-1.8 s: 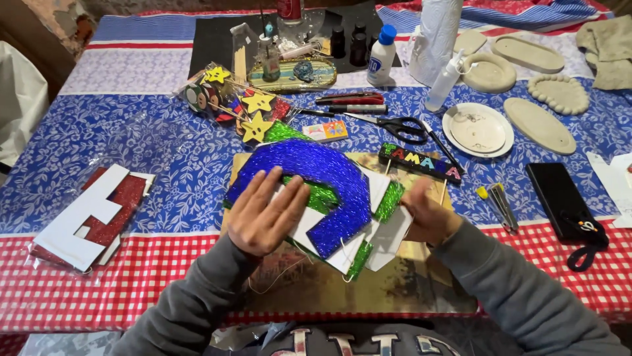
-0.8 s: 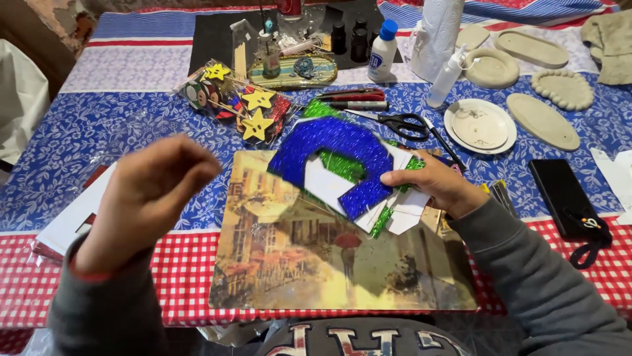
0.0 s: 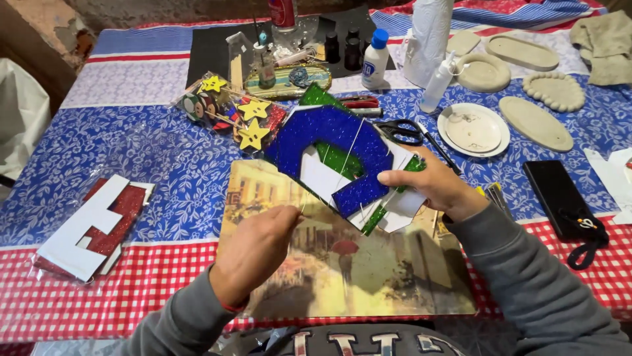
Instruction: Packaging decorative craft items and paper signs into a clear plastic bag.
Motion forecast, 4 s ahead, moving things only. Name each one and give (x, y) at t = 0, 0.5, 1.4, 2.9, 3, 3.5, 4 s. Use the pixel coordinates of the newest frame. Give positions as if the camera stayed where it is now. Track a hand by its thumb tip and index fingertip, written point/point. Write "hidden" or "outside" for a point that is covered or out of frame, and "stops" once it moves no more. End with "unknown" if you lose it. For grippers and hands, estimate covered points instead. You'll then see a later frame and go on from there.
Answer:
stack of blue, green and white glitter letters on a string: (341, 163) (333, 253) (327, 227) (341, 229) (348, 229) (371, 224) (378, 216)
clear plastic bag with red and white letters: (99, 220) (99, 220) (99, 220) (99, 220) (99, 220) (96, 211) (93, 204)
left hand: (298, 224)/(297, 220) (301, 202)/(296, 206) (272, 238)/(289, 234) (243, 190)/(263, 193) (199, 176)/(201, 171) (145, 157)/(161, 145) (185, 143)/(174, 140)
right hand: (384, 178)/(371, 159) (389, 242)/(370, 206) (378, 215)/(368, 192) (322, 184)/(324, 206) (335, 183)/(337, 202) (354, 184)/(360, 202) (365, 175)/(363, 192)

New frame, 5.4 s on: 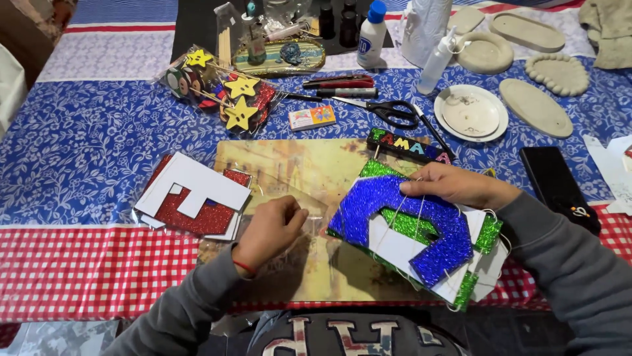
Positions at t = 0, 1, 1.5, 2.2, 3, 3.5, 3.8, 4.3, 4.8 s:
stack of blue, green and white glitter letters on a string: (415, 233) (373, 237) (369, 254) (363, 242) (360, 247) (364, 251) (364, 251) (360, 257) (364, 259)
clear plastic bag with red and white letters: (215, 203) (218, 202) (218, 201) (216, 200) (219, 216) (206, 199) (219, 205) (223, 203) (226, 205)
left hand: (306, 212)/(295, 217) (303, 201)/(293, 203) (304, 201)/(295, 205) (303, 191)/(293, 195) (307, 189)/(302, 190) (311, 186)/(305, 185) (307, 204)/(304, 201) (271, 222)/(264, 206) (279, 224)/(266, 210)
right hand: (404, 192)/(396, 204) (362, 203)/(361, 209) (350, 227)/(343, 207) (356, 203)/(346, 189) (341, 211)/(323, 186) (340, 218)/(319, 197) (339, 217)/(318, 195) (337, 224)/(312, 205) (341, 222)/(318, 206)

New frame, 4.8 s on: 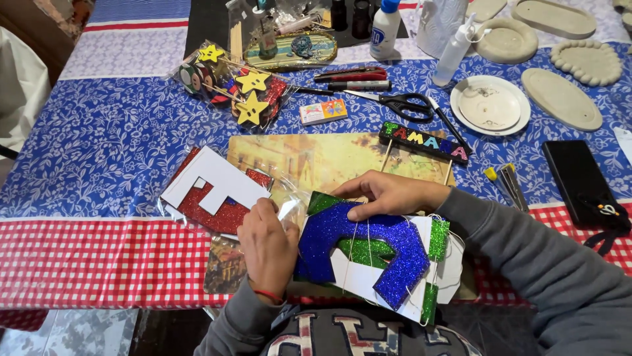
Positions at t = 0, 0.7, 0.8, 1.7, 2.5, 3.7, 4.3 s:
stack of blue, green and white glitter letters on a string: (373, 257) (371, 241) (372, 242) (378, 235) (355, 286) (376, 290) (370, 285)
clear plastic bag with red and white letters: (237, 203) (242, 204) (241, 203) (253, 199) (278, 193) (280, 196) (268, 199)
left hand: (288, 222)/(275, 208) (294, 216)/(275, 217) (287, 220)/(271, 212) (291, 229)/(272, 221) (280, 217)/(278, 213) (296, 238)/(287, 230) (288, 246)/(288, 242)
right hand: (350, 220)/(327, 203) (355, 203)/(335, 190) (356, 203)/(335, 190) (369, 201)/(351, 189) (367, 248)/(358, 228) (382, 248)/(369, 230) (376, 240)/(363, 223)

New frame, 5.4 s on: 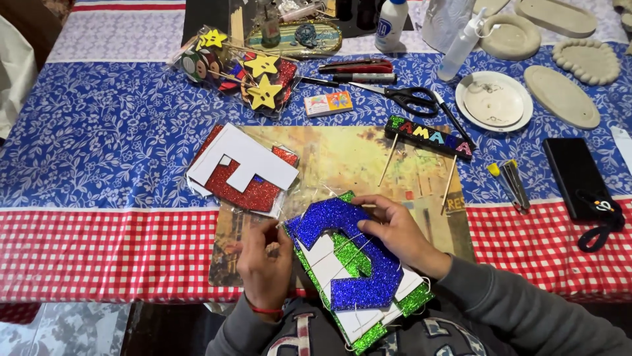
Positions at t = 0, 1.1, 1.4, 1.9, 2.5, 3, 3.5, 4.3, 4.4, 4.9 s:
stack of blue, green and white glitter letters on a string: (355, 267) (347, 276) (347, 276) (345, 278) (354, 285) (348, 281) (352, 279) (339, 273) (328, 260) (289, 249)
clear plastic bag with red and white letters: (262, 188) (251, 192) (253, 195) (258, 196) (269, 205) (271, 207) (286, 202) (287, 198) (275, 193) (257, 182)
left hand: (281, 232)/(274, 223) (276, 267)/(276, 258) (281, 263)/(277, 253) (279, 266)/(281, 254) (300, 301)/(304, 285) (283, 260)/(295, 257) (312, 263)/(320, 249) (310, 277)/(314, 256) (301, 264)/(301, 242) (266, 245)/(272, 223)
right hand: (359, 226)/(351, 203) (347, 223)/(345, 213) (349, 217)/(350, 215) (358, 215)/(360, 216) (374, 225)/(376, 227) (366, 234)/(368, 233) (385, 251)/(389, 250) (376, 249)/(379, 250) (364, 230)/(365, 229) (359, 232)/(364, 229)

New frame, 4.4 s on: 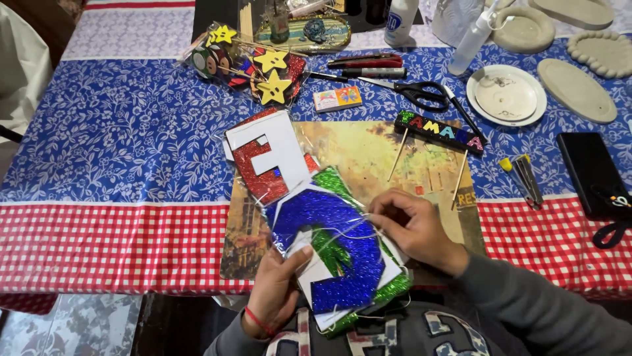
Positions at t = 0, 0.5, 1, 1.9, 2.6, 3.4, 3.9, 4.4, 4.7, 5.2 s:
stack of blue, green and white glitter letters on a string: (339, 249) (300, 238) (314, 252) (325, 275) (329, 248) (335, 217) (332, 215) (335, 212) (330, 211) (325, 209)
clear plastic bag with red and white letters: (286, 182) (268, 171) (277, 179) (296, 190) (301, 170) (299, 163) (298, 162) (296, 163) (294, 161) (293, 157)
left hand: (312, 252)/(312, 232) (278, 234)/(283, 212) (290, 242)/(298, 223) (292, 258)/(294, 240) (286, 246)/(280, 244) (292, 224)/(289, 227) (291, 236)/(290, 234) (274, 230)/(277, 227) (292, 218)/(296, 237) (331, 234)/(330, 221)
right hand: (375, 220)/(376, 218) (371, 221)/(375, 218) (352, 222)/(348, 211) (370, 259)/(372, 258) (363, 246)/(357, 214) (384, 222)/(369, 218) (371, 231)/(362, 221) (384, 228)/(373, 211) (376, 224)/(366, 210) (365, 224)/(355, 208)

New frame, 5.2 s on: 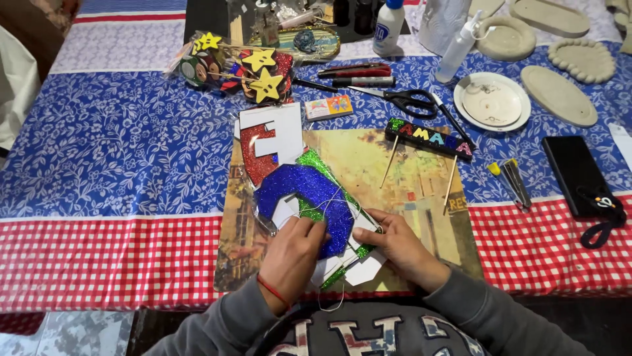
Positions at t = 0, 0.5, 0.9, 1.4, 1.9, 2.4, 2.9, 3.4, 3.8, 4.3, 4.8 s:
stack of blue, green and white glitter letters on a string: (316, 218) (317, 215) (315, 209) (320, 208) (336, 210) (327, 201) (322, 203) (322, 201) (323, 201) (323, 200) (342, 211)
clear plastic bag with red and white letters: (282, 166) (289, 165) (288, 162) (294, 162) (298, 163) (293, 164) (291, 169) (289, 169) (287, 169) (286, 172) (293, 190)
left hand: (322, 242)/(320, 229) (343, 227)/(340, 202) (333, 211)/(329, 205) (346, 218)/(341, 214) (241, 178)/(262, 177) (312, 233)/(300, 220) (297, 238)/(294, 226) (285, 230)/(281, 219) (292, 233)/(287, 223) (296, 238)/(292, 233) (322, 265)/(317, 252)
right hand: (355, 232)/(345, 216) (353, 230)/(344, 214) (364, 227)/(353, 219) (357, 233)/(354, 213) (383, 229)/(377, 213) (370, 213)/(364, 202) (367, 208)/(359, 200) (373, 196)/(361, 195) (357, 217)/(352, 206) (352, 215)/(349, 205) (370, 230)/(365, 211)

